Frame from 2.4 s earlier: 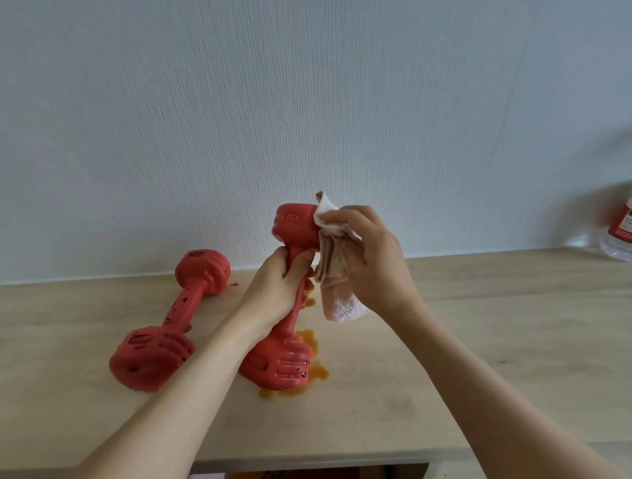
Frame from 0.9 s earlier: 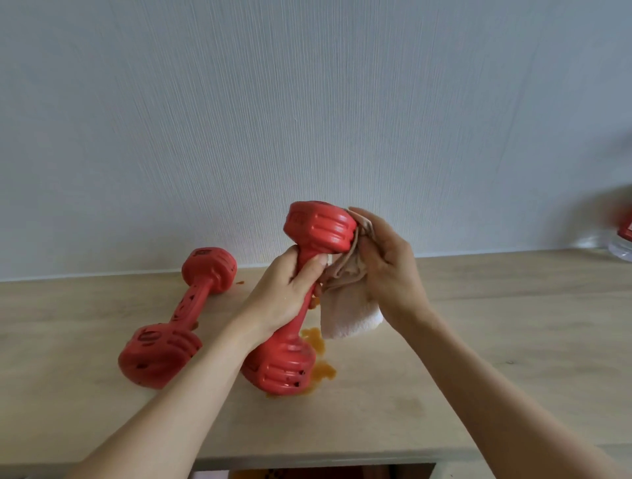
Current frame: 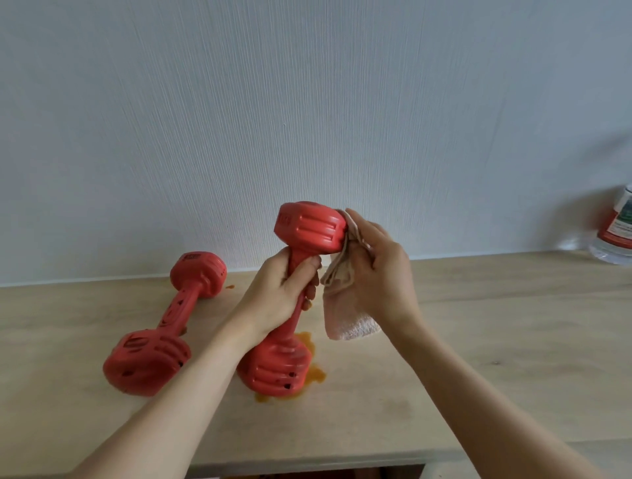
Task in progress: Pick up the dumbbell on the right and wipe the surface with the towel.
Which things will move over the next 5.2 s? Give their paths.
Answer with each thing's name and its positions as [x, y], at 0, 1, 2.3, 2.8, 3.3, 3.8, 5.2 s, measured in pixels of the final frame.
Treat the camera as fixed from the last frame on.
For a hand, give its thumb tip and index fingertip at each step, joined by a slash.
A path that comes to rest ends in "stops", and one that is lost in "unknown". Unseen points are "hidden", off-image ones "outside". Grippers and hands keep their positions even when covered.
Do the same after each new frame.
red dumbbell: [293, 297] [288, 300] [294, 302] [301, 301] [306, 304] [298, 298] [298, 305]
stained white towel: [347, 282] [341, 289] [364, 247] [368, 261] [381, 245] [415, 260] [324, 237]
left hand: [317, 257]/[319, 270] [309, 257]/[313, 272] [327, 266]/[319, 278] [336, 270]/[329, 278] [342, 273]/[335, 278] [328, 263]/[319, 270] [320, 289]/[324, 282]
right hand: [354, 242]/[342, 210] [343, 244]/[340, 234] [329, 206]/[319, 211] [334, 220]/[311, 213] [323, 201]/[333, 234] [371, 209]/[404, 236] [318, 219]/[327, 208]

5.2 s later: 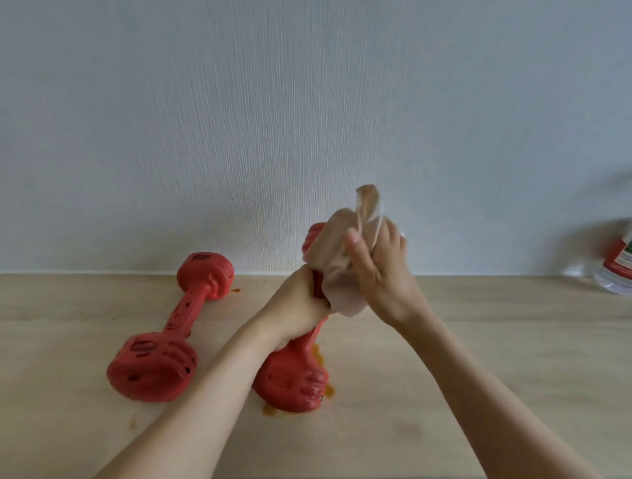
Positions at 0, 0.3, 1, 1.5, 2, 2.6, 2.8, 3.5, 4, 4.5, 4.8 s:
red dumbbell: [311, 316] [315, 326] [324, 326] [321, 319] [324, 328] [308, 321] [306, 318] [315, 319] [310, 320] [314, 322] [305, 311]
stained white towel: [346, 250] [346, 267] [340, 260] [350, 261] [372, 282] [364, 273] [346, 265] [344, 260] [350, 263] [372, 283] [337, 259]
left hand: [335, 302]/[340, 294] [337, 305]/[344, 307] [349, 299]/[350, 301] [343, 293]/[343, 291] [356, 307]/[354, 295] [344, 304]/[339, 294] [339, 296]/[334, 290] [337, 303]/[338, 302] [338, 308]/[339, 298] [344, 306]/[322, 295] [328, 292]/[317, 284]
right hand: [345, 232]/[347, 220] [338, 265]/[348, 217] [321, 253]/[334, 212] [327, 262]/[344, 207] [342, 273]/[358, 239] [331, 282]/[344, 235] [318, 264]/[338, 219] [317, 258]/[334, 221] [317, 265]/[336, 228] [341, 283]/[351, 250] [306, 261]/[332, 222]

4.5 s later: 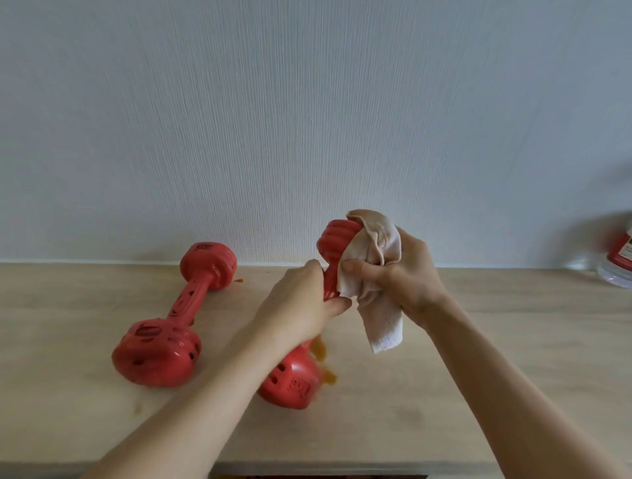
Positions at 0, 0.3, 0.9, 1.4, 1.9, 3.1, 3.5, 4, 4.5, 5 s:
red dumbbell: [317, 310] [308, 299] [304, 307] [312, 302] [313, 308] [324, 318] [327, 293] [356, 270] [398, 276] [406, 324]
stained white towel: [374, 272] [340, 247] [346, 252] [347, 251] [342, 251] [377, 282] [406, 296] [393, 308] [435, 285] [463, 281]
left hand: [347, 295]/[325, 284] [330, 281]/[320, 273] [333, 293]/[332, 286] [330, 275]/[320, 269] [334, 286]/[333, 284] [353, 304]/[346, 297] [349, 264]/[345, 263] [376, 241]/[370, 238] [372, 295]/[377, 282] [424, 312]/[428, 321]
right hand: [344, 271]/[354, 239] [309, 248]/[335, 211] [310, 257]/[333, 223] [312, 247]/[343, 225] [309, 253]/[336, 217] [369, 247]/[352, 264] [380, 267]/[386, 271] [339, 322]/[366, 304] [410, 281]/[424, 281] [420, 281]/[419, 283]

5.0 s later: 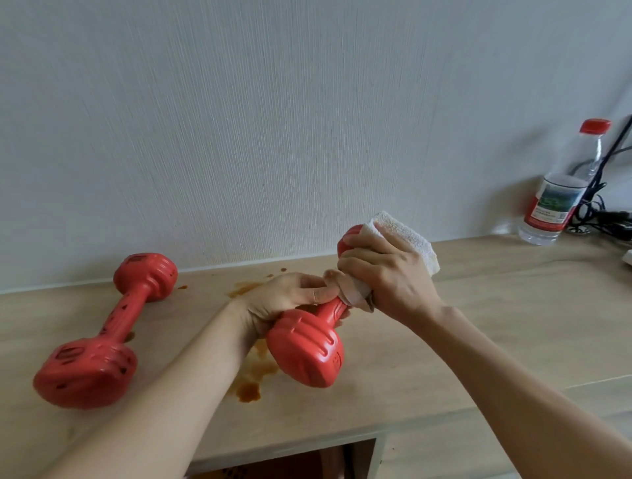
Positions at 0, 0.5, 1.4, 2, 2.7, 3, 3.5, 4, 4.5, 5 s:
red dumbbell: [334, 306] [334, 297] [313, 288] [312, 291] [306, 296] [311, 296] [306, 298] stops
stained white towel: [383, 259] [366, 263] [343, 233] [352, 243] [344, 265] [355, 267] [362, 275] [356, 266] [345, 246] [339, 260]
left hand: [344, 293]/[353, 300] [352, 300]/[357, 278] [334, 248]/[333, 248] [338, 264]/[335, 265] [325, 263]/[325, 269] [330, 263]/[329, 267] [325, 267]/[323, 271] [324, 269]/[323, 271] [329, 269]/[327, 273] [328, 273]/[327, 277]
right hand: [346, 264]/[346, 267] [350, 261]/[349, 246] [319, 208]/[326, 193] [337, 216]/[323, 199] [338, 239]/[324, 205] [355, 226]/[339, 215] [360, 224]/[343, 219] [355, 223]/[336, 214] [350, 219]/[331, 199] [329, 231]/[315, 206]

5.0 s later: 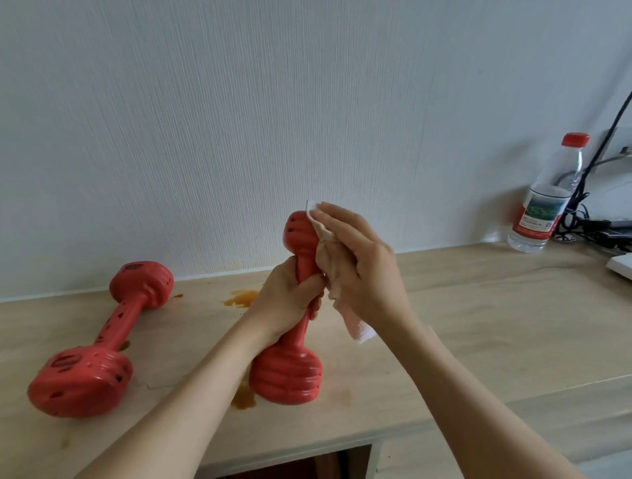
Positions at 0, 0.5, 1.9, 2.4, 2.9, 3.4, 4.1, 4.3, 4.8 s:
red dumbbell: [300, 306] [297, 309] [292, 309] [294, 308] [290, 308] [295, 308] [297, 306] [278, 308] [279, 308]
stained white towel: [334, 267] [331, 257] [313, 249] [314, 249] [342, 280] [323, 250] [357, 288] [332, 285] [325, 275]
left hand: [323, 280]/[322, 284] [318, 281]/[320, 284] [312, 281]/[313, 284] [312, 281]/[315, 283] [312, 282]/[312, 284] [318, 282]/[320, 286] [324, 271]/[321, 280] [301, 263]/[301, 277] [303, 269]/[301, 278]
right hand: [323, 239]/[310, 215] [333, 253]/[320, 230] [320, 257]/[308, 237] [326, 252]/[312, 229] [346, 235]/[330, 227] [322, 241]/[306, 219] [360, 237]/[339, 237] [328, 231]/[311, 222] [323, 231]/[300, 219]

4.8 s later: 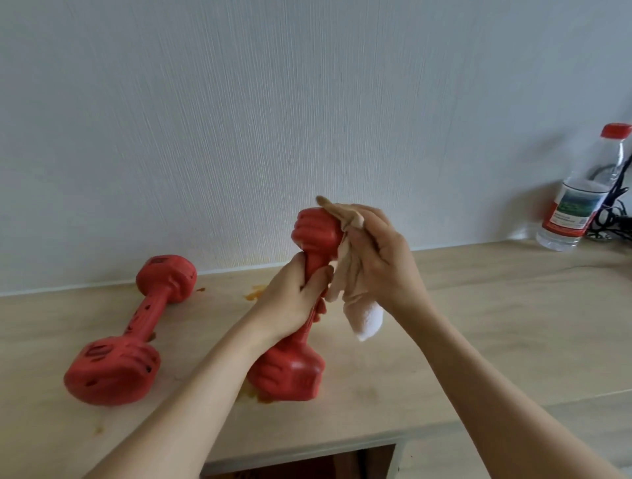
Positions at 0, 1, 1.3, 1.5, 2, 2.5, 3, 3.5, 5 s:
red dumbbell: [305, 303] [307, 308] [301, 306] [302, 308] [303, 310] [302, 312] [306, 313] [319, 318] [300, 305]
stained white towel: [353, 271] [352, 284] [343, 292] [353, 298] [356, 297] [352, 295] [363, 303] [366, 290] [333, 293]
left hand: [328, 265]/[326, 273] [323, 267]/[325, 281] [316, 263]/[322, 277] [321, 266]/[323, 281] [320, 269]/[323, 285] [319, 269]/[322, 284] [325, 270]/[326, 288] [342, 276]/[342, 297] [311, 253]/[323, 264]
right hand: [351, 226]/[328, 213] [352, 239]/[338, 209] [340, 259]/[325, 235] [353, 256]/[337, 238] [358, 249]/[342, 232] [355, 252]/[335, 237] [368, 256]/[352, 244] [368, 233]/[348, 231] [341, 255]/[331, 222]

